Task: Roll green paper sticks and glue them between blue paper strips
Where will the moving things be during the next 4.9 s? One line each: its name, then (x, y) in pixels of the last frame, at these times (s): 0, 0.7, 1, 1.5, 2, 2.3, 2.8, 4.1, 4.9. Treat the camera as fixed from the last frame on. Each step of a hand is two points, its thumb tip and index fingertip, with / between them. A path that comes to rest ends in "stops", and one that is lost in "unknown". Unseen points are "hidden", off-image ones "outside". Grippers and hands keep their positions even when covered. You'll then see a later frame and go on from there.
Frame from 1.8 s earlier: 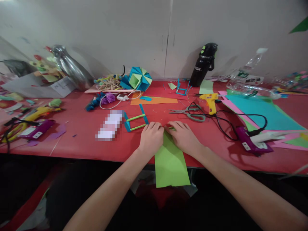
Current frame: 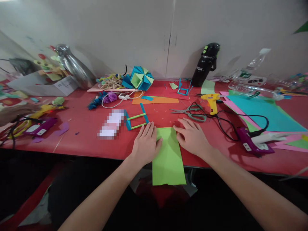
green paper sheet: (168, 157) (174, 160) (176, 161) (172, 160) (173, 161) (173, 161) (174, 163) (172, 162) (166, 163)
left hand: (161, 139)/(157, 127) (162, 136)/(161, 130) (160, 130)/(163, 131) (159, 132)/(163, 133) (159, 137)/(163, 132) (158, 133)/(163, 134) (162, 133)/(163, 134) (159, 137)/(160, 139) (165, 136)/(165, 136)
right hand: (178, 133)/(173, 127) (173, 129)/(175, 130) (174, 129)/(171, 131) (176, 132)/(172, 133) (175, 133)/(171, 134) (172, 130)/(172, 132) (174, 133)/(174, 134) (178, 137)/(174, 140) (177, 133)/(174, 134)

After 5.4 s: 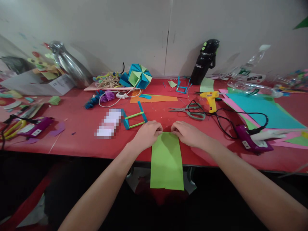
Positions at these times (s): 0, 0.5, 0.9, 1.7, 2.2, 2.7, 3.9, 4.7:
left hand: (159, 131)/(161, 133) (159, 132)/(160, 134) (157, 132)/(160, 133) (158, 133)/(160, 135) (154, 133)/(154, 136) (153, 139)/(154, 139) (155, 133)/(157, 135) (158, 133)/(160, 135)
right hand: (174, 132)/(174, 133) (171, 132)/(171, 134) (168, 133)/(169, 134) (170, 134)/(170, 137) (172, 135)/(171, 136) (177, 138)/(173, 140) (173, 134)/(169, 136) (172, 135)/(169, 135)

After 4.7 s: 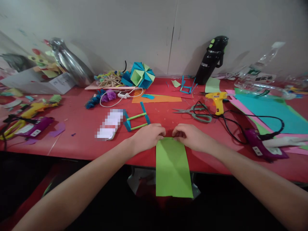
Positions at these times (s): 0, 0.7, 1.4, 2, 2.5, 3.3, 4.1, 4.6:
green paper sheet: (173, 167) (173, 168) (173, 167) (174, 163) (177, 163) (174, 164) stops
left hand: (162, 136)/(163, 138) (161, 140)/(162, 142) (161, 138)/(163, 139) (161, 138)/(164, 138) (160, 137)/(165, 139) (163, 140)/(163, 142) (161, 138)/(164, 139) (161, 144)/(162, 145)
right hand: (177, 138)/(174, 138) (179, 140)/(177, 142) (181, 140)/(177, 140) (182, 137)/(180, 139) (182, 136)/(179, 140) (184, 139)/(179, 142) (182, 140)/(180, 141) (184, 143)/(180, 146)

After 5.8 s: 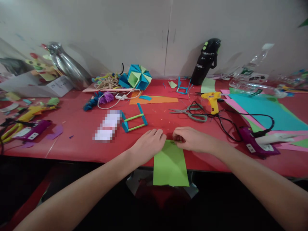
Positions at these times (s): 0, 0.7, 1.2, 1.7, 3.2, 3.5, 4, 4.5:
left hand: (157, 140)/(160, 141) (160, 142)/(161, 143) (163, 142)/(162, 144) (164, 140)/(166, 141) (165, 135)/(162, 141) (165, 136)/(166, 137) stops
right hand: (178, 143)/(176, 142) (171, 145)/(169, 144) (169, 142)/(168, 145) (171, 140)/(168, 143) (171, 136)/(169, 138) (171, 136)/(169, 139) (170, 139)/(168, 137) (170, 138)/(168, 137)

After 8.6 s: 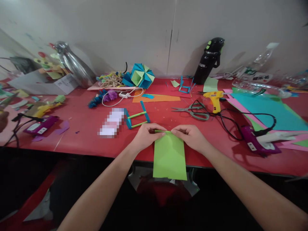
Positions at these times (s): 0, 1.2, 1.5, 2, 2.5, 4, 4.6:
green paper sheet: (169, 155) (167, 151) (172, 149) (171, 145) (170, 141) (168, 134) (170, 131)

